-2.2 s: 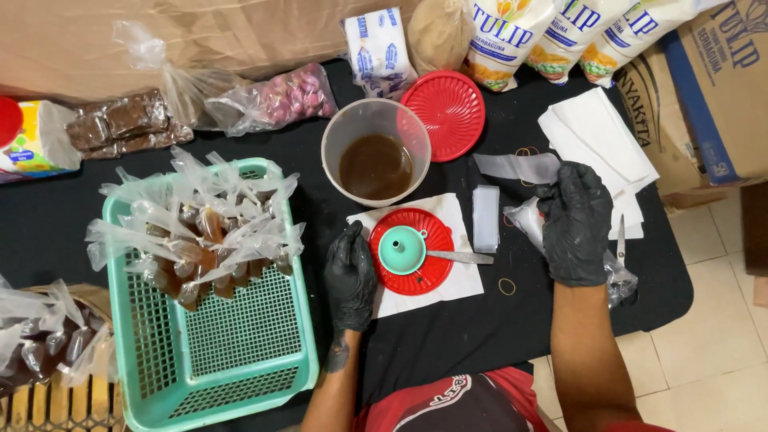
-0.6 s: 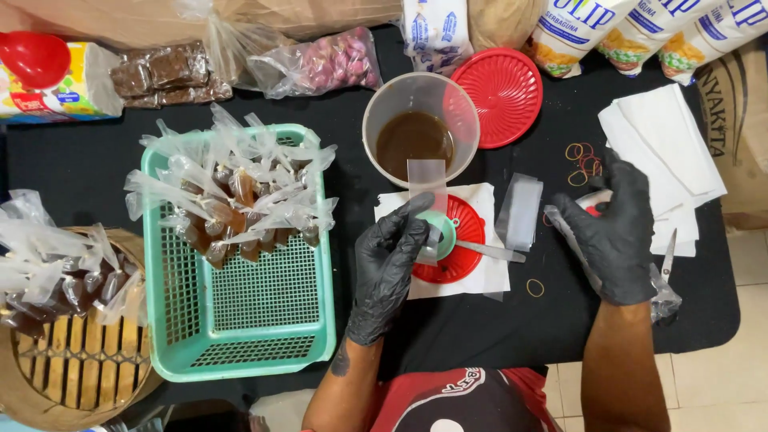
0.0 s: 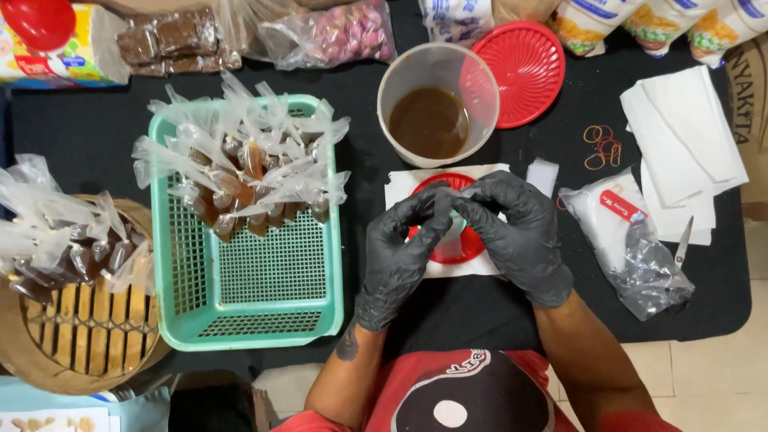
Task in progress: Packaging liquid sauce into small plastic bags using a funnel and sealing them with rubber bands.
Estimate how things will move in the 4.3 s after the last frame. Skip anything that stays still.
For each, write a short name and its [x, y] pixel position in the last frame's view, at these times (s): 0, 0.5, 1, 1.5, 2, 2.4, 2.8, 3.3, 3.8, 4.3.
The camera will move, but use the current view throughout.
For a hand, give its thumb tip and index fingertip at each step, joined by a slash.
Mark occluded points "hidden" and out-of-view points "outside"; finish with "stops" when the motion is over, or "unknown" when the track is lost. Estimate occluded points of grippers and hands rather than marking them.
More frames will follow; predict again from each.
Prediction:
small clear plastic sauce bag: [449, 206] [449, 217] [437, 222] [425, 224] [412, 208] [429, 217] [432, 217] [435, 221] [428, 225] [439, 228]
mint green funnel: [449, 218] [449, 218] [449, 218] [441, 213] [460, 212] [511, 186] [529, 183] [519, 192] [491, 197] [474, 193]
left hand: [457, 218]/[444, 194] [458, 222]/[451, 211] [447, 211]/[439, 204] [433, 205]/[424, 202] [417, 202]/[404, 197] [427, 221]/[426, 203] [433, 222]/[432, 214] [438, 224]/[431, 219] [446, 223]/[433, 213] [461, 222]/[450, 206]
right hand: [457, 202]/[469, 193] [456, 197]/[463, 188] [461, 193]/[462, 179] [448, 242]/[454, 194] [487, 227]/[491, 205] [534, 221]/[553, 201] [549, 219]/[575, 200] [542, 230]/[567, 209] [517, 242]/[533, 211] [492, 227]/[496, 189]

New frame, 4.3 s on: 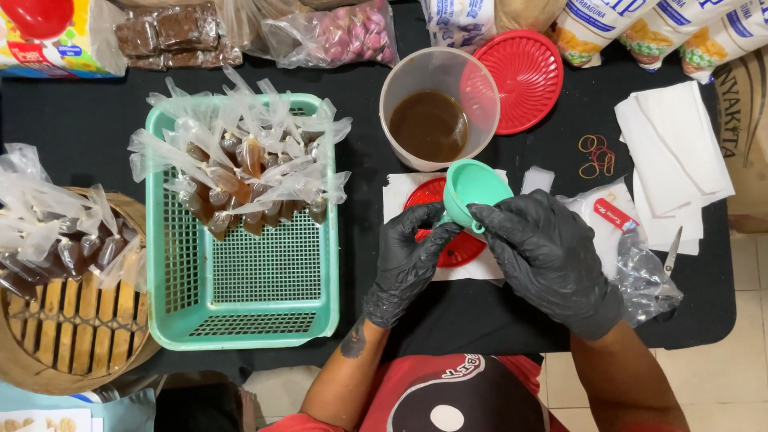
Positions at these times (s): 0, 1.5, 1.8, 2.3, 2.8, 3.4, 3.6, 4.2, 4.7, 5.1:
small clear plastic sauce bag: [439, 230] [425, 223] hidden hidden hidden hidden hidden hidden hidden [407, 208]
mint green funnel: [475, 196] [396, 157] [396, 147] [389, 149] [390, 152] [391, 156] [394, 158] [407, 158] [393, 154] [401, 156]
small metal ladle: [479, 234] [479, 234] [474, 230] [480, 218] [481, 221] [484, 218] [476, 221] [478, 209] [537, 190] [480, 132]
empty clear plastic sleeve: hidden [536, 193] [536, 193] [536, 193] [536, 193] [572, 168] stops
left hand: [461, 225]/[450, 209] [415, 188]/[415, 181] [409, 180]/[401, 171] [402, 184]/[398, 174] [408, 185]/[402, 174] [403, 189]/[399, 175] [405, 190]/[401, 181] [399, 186]/[398, 180] [383, 186]/[390, 182] [394, 181]/[394, 177]
right hand: [492, 230]/[497, 192] [442, 245]/[437, 243] [494, 253]/[499, 235] [501, 221]/[510, 206] [510, 243]/[514, 205] [595, 214]/[613, 189] [521, 232]/[518, 215] [519, 196]/[516, 191] [599, 179]/[590, 181] [507, 117]/[512, 108]

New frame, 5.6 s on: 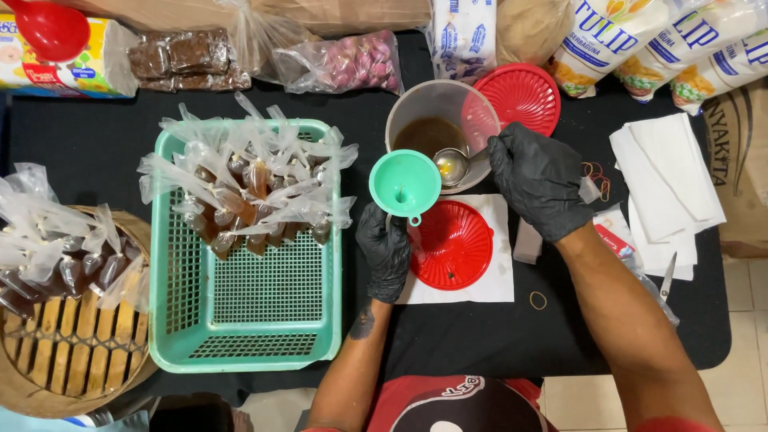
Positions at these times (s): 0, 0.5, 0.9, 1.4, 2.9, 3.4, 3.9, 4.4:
small clear plastic sauce bag: [415, 240] [415, 241] hidden hidden hidden hidden hidden [392, 225]
mint green funnel: [404, 184] [405, 184] [414, 198] [421, 190] [426, 197] [430, 200] [432, 195] [410, 179]
small metal ladle: [478, 156] [483, 157] [490, 154] [500, 139] [487, 228] [496, 233] [473, 235] [518, 195]
left hand: [400, 208]/[396, 200] [400, 209]/[397, 198] [395, 216]/[390, 204] [404, 213]/[402, 201] [411, 219]/[408, 199] [413, 220]/[411, 202] [413, 218]/[410, 202] [403, 215]/[397, 193]
right hand: [490, 144]/[503, 136] [489, 138]/[504, 136] [501, 129]/[516, 133] [520, 98]/[534, 106] [523, 314]/[522, 298] [527, 315]/[522, 303] [516, 311]/[505, 291] [589, 300]/[584, 275]

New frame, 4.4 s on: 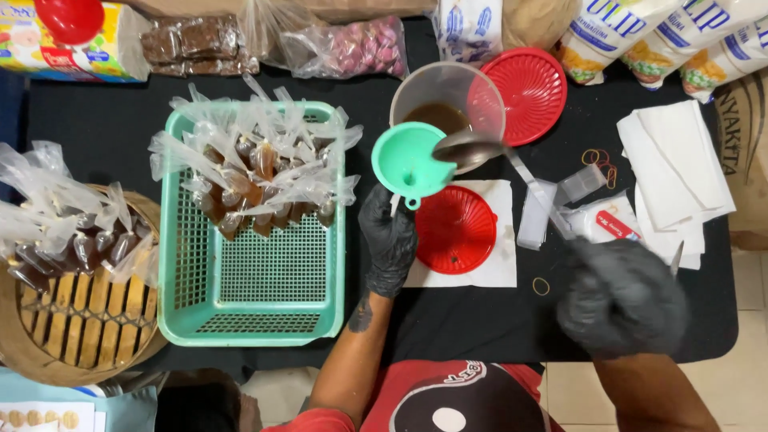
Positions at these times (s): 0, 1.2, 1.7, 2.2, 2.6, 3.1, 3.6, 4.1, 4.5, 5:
small clear plastic sauce bag: [395, 205] hidden [413, 202] [397, 205] [439, 219] [450, 218] [437, 210] [464, 205] [445, 186] [416, 197]
mint green funnel: [413, 160] [421, 205] [472, 184] [442, 227] [439, 237] stops
small metal ladle: [516, 166] [489, 231] stops
left hand: [406, 195]/[400, 173] [413, 222]/[410, 210] [421, 203]/[417, 192] [401, 203]/[402, 199] [446, 221]/[442, 215] [449, 220]/[444, 217] [443, 209]/[454, 217] [455, 223]/[467, 211] [443, 202]/[459, 196] [415, 157]/[434, 158]
right hand: [587, 275]/[582, 249] [469, 274]/[483, 235] [499, 220]/[502, 208] [471, 231]/[469, 233] [459, 223]/[452, 207] [441, 236]/[460, 160] [436, 202]/[442, 186] [480, 175]/[490, 173] [529, 192]/[511, 152] [435, 227]/[432, 214]

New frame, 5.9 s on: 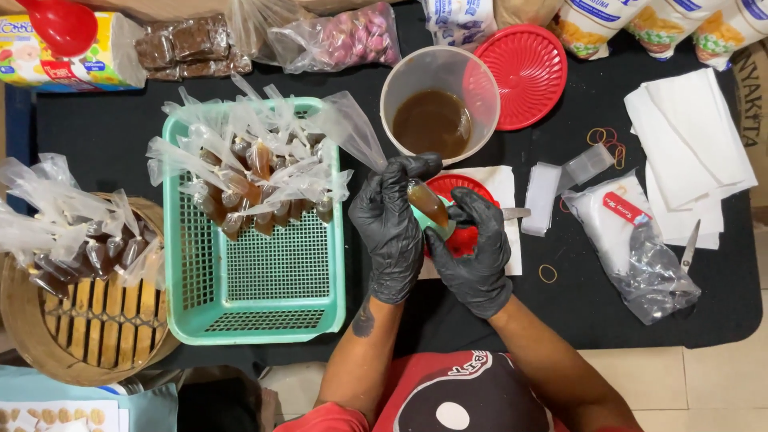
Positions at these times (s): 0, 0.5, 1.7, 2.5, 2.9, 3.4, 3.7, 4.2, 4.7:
small clear plastic sauce bag: [418, 194] [426, 199] [429, 267] [476, 245] [444, 256] [463, 228] [466, 217] [453, 200] [456, 210]
left hand: [415, 159]/[422, 153] [427, 165]/[426, 159] [447, 254]/[446, 270] [463, 230]/[454, 220] [449, 244]/[444, 238] [454, 218]/[454, 207] [451, 213]/[453, 198] [447, 203]/[435, 190] [445, 221]/[437, 209]
right hand: [432, 226]/[466, 192] [446, 223]/[459, 193] [474, 246]/[466, 230] [443, 258]/[433, 273] [446, 236]/[445, 232] [467, 211]/[467, 203] [485, 200]/[479, 186] [448, 213]/[455, 203] [455, 216]/[457, 209]

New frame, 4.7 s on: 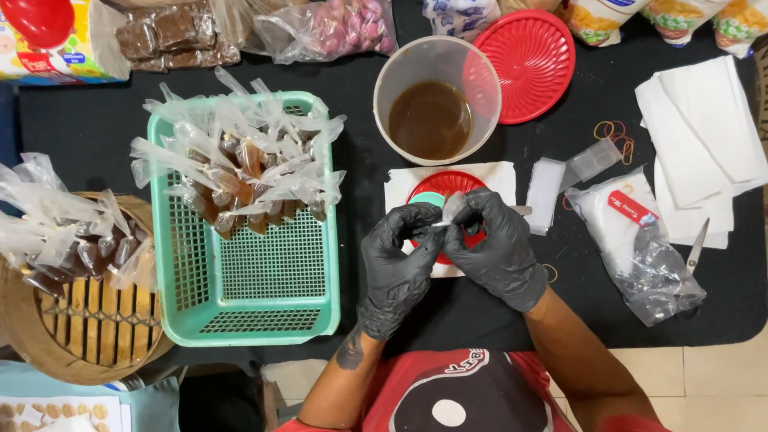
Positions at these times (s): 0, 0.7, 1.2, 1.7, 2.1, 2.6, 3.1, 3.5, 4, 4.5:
small clear plastic sauce bag: [451, 214] [448, 203] [448, 208] [445, 214] [446, 219] [456, 223] [442, 249] [440, 253] [382, 196] [235, 164]
left hand: [440, 225]/[431, 214] [445, 229]/[432, 202] [443, 227]/[420, 194] [440, 228]/[420, 200] [443, 227]/[427, 209] [448, 232]/[438, 223] [460, 243]/[452, 234] [459, 248]/[456, 240] [373, 216]/[366, 207] [245, 146]/[205, 120]
right hand: [450, 218]/[452, 213] [457, 224]/[460, 216] [453, 227]/[455, 226] [442, 233]/[450, 235] [449, 234]/[450, 232] [464, 220]/[474, 215] [469, 234]/[479, 226] [495, 225]/[508, 221] [490, 214]/[506, 201] [512, 204]/[516, 196]

